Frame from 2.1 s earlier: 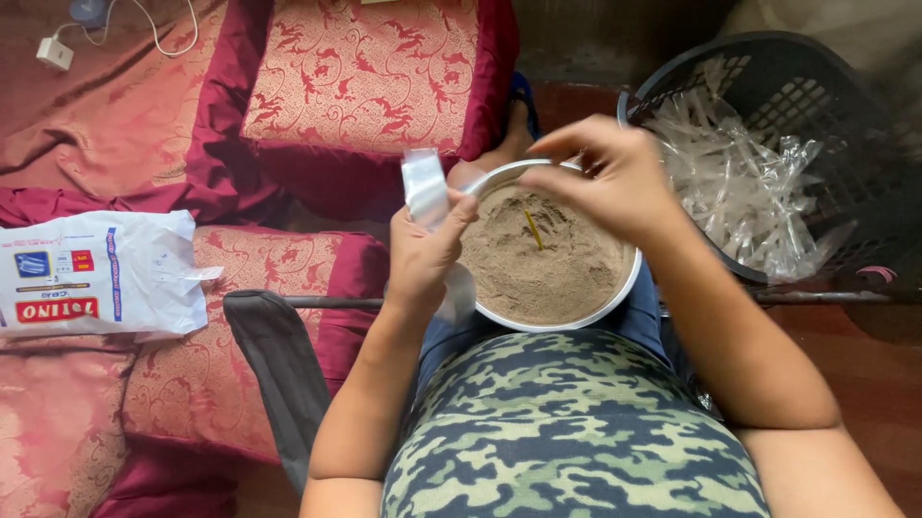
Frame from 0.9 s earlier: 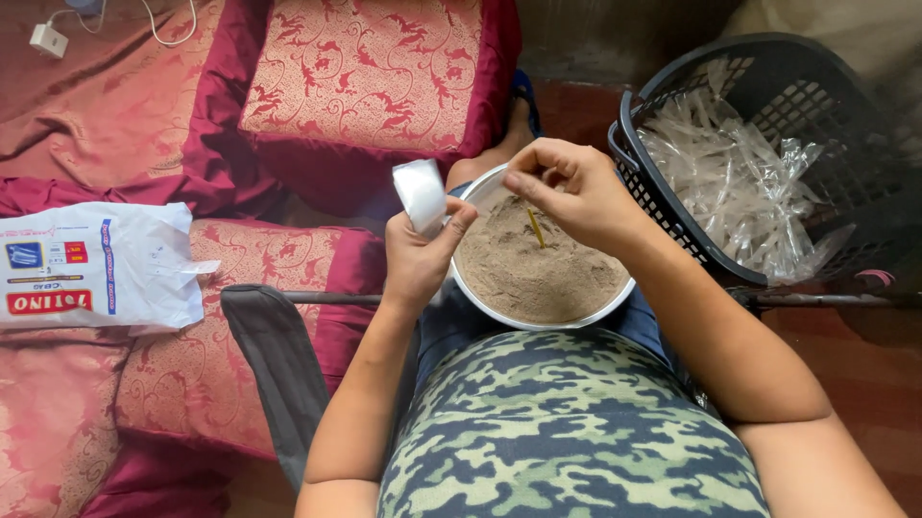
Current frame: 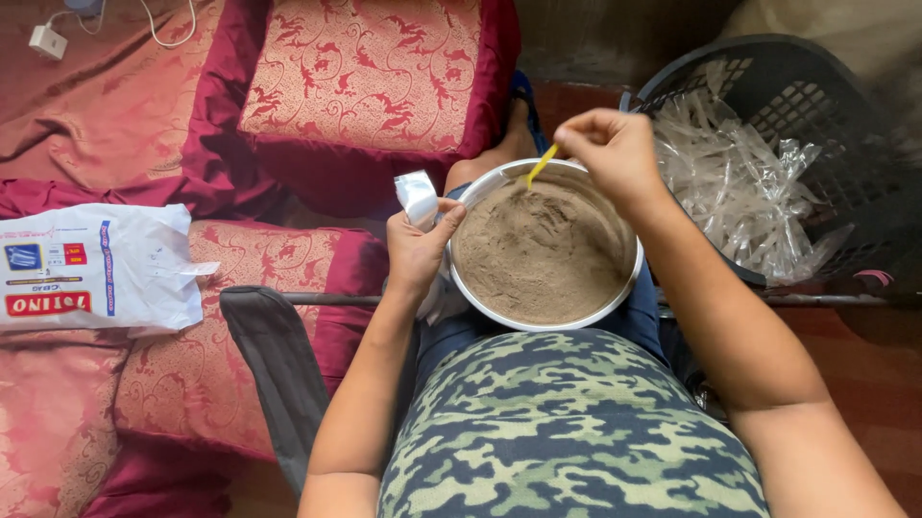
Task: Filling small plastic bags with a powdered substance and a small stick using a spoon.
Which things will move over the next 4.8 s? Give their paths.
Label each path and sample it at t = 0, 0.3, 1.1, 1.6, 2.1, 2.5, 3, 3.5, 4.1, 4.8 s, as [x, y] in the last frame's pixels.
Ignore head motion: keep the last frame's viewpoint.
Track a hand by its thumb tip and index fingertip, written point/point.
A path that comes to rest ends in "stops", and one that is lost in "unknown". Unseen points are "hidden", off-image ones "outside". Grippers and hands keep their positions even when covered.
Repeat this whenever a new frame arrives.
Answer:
small yellow spoon: [542, 164] [522, 164] [537, 197] [547, 219] [548, 211] [539, 216] [540, 200] [542, 183] [526, 142] [533, 219]
bundle of empty plastic bags: [418, 200] [426, 197] [450, 198] [441, 202] [422, 201] [419, 202] [419, 205] [419, 205] [430, 194] [420, 195]
narrow clear plastic bag: [483, 191] [484, 192] [490, 209] [496, 202] [483, 197] [481, 196] [480, 196] [479, 197] [478, 187] [481, 155]
left hand: [468, 208]/[460, 202] [480, 206]/[471, 199] [491, 218]/[487, 212] [491, 208]/[488, 210] [482, 214]/[474, 210] [475, 212]/[466, 210] [470, 212]/[461, 208] [468, 212]/[461, 209] [476, 209]/[468, 201] [479, 213]/[461, 183]
right hand: [552, 138]/[549, 131] [539, 138]/[537, 127] [508, 212]/[517, 201] [510, 184]/[519, 200] [546, 204]/[543, 170] [535, 199]/[525, 185] [522, 195]/[516, 181] [550, 153]/[549, 144] [548, 130]/[551, 127] [485, 129]/[492, 129]

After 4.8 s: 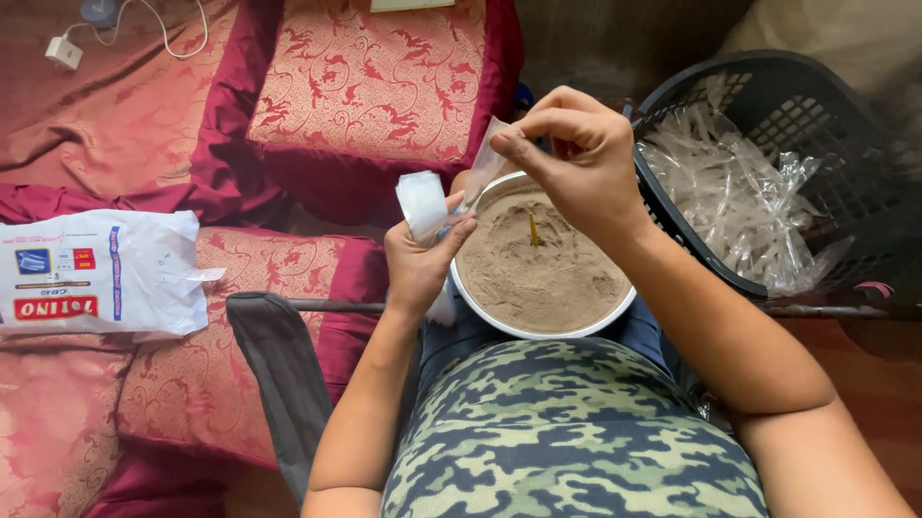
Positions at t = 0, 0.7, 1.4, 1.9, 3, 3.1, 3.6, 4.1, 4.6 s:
bundle of empty plastic bags: [424, 204] [424, 214] [356, 187] [413, 200] [384, 200] [388, 189] [436, 197] [437, 213] [423, 202]
narrow clear plastic bag: [484, 165] [473, 185] [430, 224] [472, 219] [670, 106] [745, 90] hidden hidden hidden
narrow clear plastic bag: hidden hidden hidden hidden hidden hidden hidden [481, 219] [492, 203]
left hand: [481, 222]/[464, 193] [480, 240]/[480, 218] [417, 176]/[419, 172] [487, 233]/[472, 221] [398, 194]/[429, 204] [414, 193]/[433, 214] [503, 215]/[487, 218] [494, 236]/[489, 223] [479, 219]/[472, 225]
right hand: [488, 141]/[495, 141] [468, 145]/[482, 147] [447, 240]/[449, 241] [469, 215]/[460, 215] [751, 34]/[762, 68] [768, 22]/[794, 38] [485, 213]/[491, 211] [494, 215]/[501, 217] [514, 192]/[514, 197]

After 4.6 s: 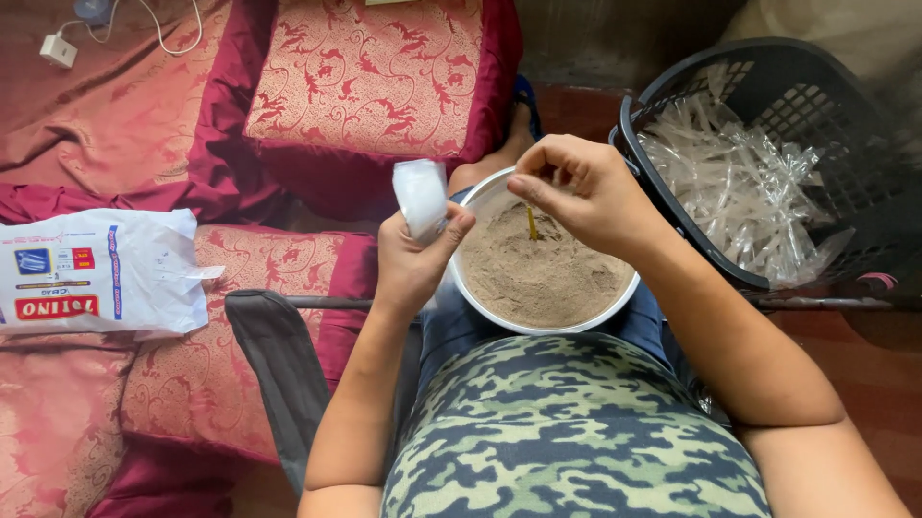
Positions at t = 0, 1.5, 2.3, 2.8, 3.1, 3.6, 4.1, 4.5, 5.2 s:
small yellow spoon: [532, 223] [539, 147] [528, 227] stops
bundle of empty plastic bags: [421, 199] [411, 203] [408, 194] [402, 192] [419, 195] [413, 207] [373, 185] [413, 196] [411, 200]
narrow clear plastic bag: [490, 199] [485, 189] [462, 169] [458, 192] [461, 171] [495, 139] [444, 196] [463, 216] [488, 184]
left hand: [477, 215]/[470, 221] [457, 213]/[453, 213] [468, 197]/[454, 193] [469, 212]/[457, 181] [474, 214]/[476, 205] [471, 236]/[476, 231] [428, 185]/[431, 196] [465, 225]/[460, 223] [473, 234]/[459, 226]
right hand: [511, 187]/[511, 192] [557, 119]/[557, 117] [494, 200]/[495, 175] [454, 174]/[462, 171] [452, 134]/[465, 142] [515, 76]/[518, 89] [458, 197]/[458, 196] [452, 207]/[444, 201] [510, 141]/[509, 147]

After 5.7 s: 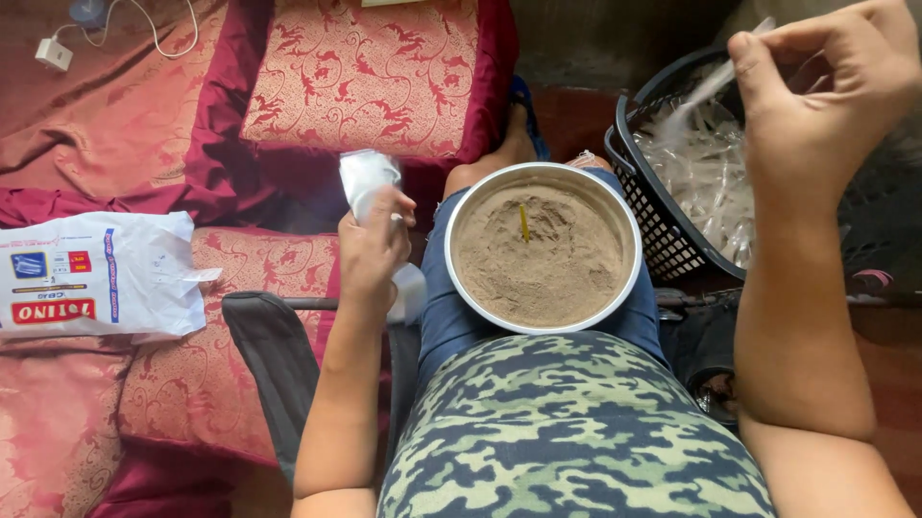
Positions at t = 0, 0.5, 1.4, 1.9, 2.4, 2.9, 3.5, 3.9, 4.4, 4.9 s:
small yellow spoon: [523, 222] [523, 222] [523, 222] [525, 231] [519, 239] [539, 154] [523, 234] stops
bundle of empty plastic bags: [370, 184] [438, 195] [428, 205] [409, 201] [416, 201] [429, 199] [399, 191] [424, 195] [426, 199] [361, 176]
narrow clear plastic bag: hidden hidden [493, 209] [480, 195] [484, 195] [493, 189] [425, 170] [468, 164] [471, 167] [435, 211]
left hand: [389, 187]/[414, 206] [514, 225]/[493, 225] [469, 212]/[472, 237] [470, 214]/[462, 216] [475, 214]/[466, 211] [482, 215]/[471, 210] [453, 192]/[443, 193] [476, 214]/[469, 195] [482, 218]/[482, 208] [418, 167]/[422, 162]
right hand: [730, 29]/[755, 44] [476, 214]/[481, 213] [507, 185]/[526, 223] [522, 218]/[512, 189] [522, 211]/[521, 203] [559, 124]/[560, 117] [509, 213]/[508, 201] [458, 132]/[465, 126] [463, 119]/[472, 117] [451, 236]/[454, 245]

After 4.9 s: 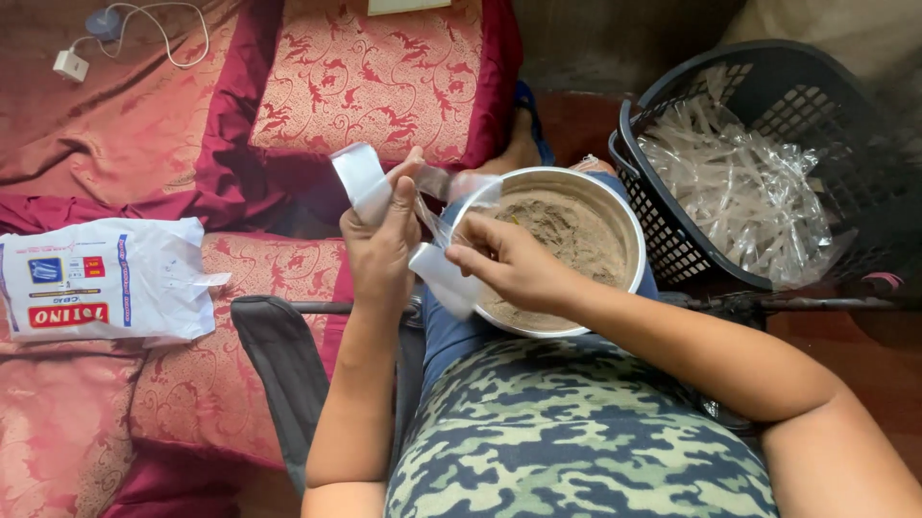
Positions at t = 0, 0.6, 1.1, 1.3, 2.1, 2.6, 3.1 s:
bundle of empty plastic bags: [363, 183] [394, 192] [415, 199] [401, 207] [435, 204] [432, 217] [420, 207]
narrow clear plastic bag: [436, 216] [450, 215] [478, 201] [523, 167] hidden hidden hidden
narrow clear plastic bag: hidden hidden hidden hidden hidden [486, 220] [490, 200]
left hand: [419, 173]/[423, 168] [458, 214]/[447, 209] [474, 224]/[463, 217] [457, 236]/[446, 215] [495, 221]/[486, 232] [482, 240]/[478, 234] [461, 213]/[474, 229]
right hand: [452, 241]/[456, 249] [458, 211]/[455, 209] [485, 169]/[486, 168] [577, 115]/[578, 119] [475, 214]/[478, 217] [496, 211]/[503, 214] [506, 182]/[510, 203]

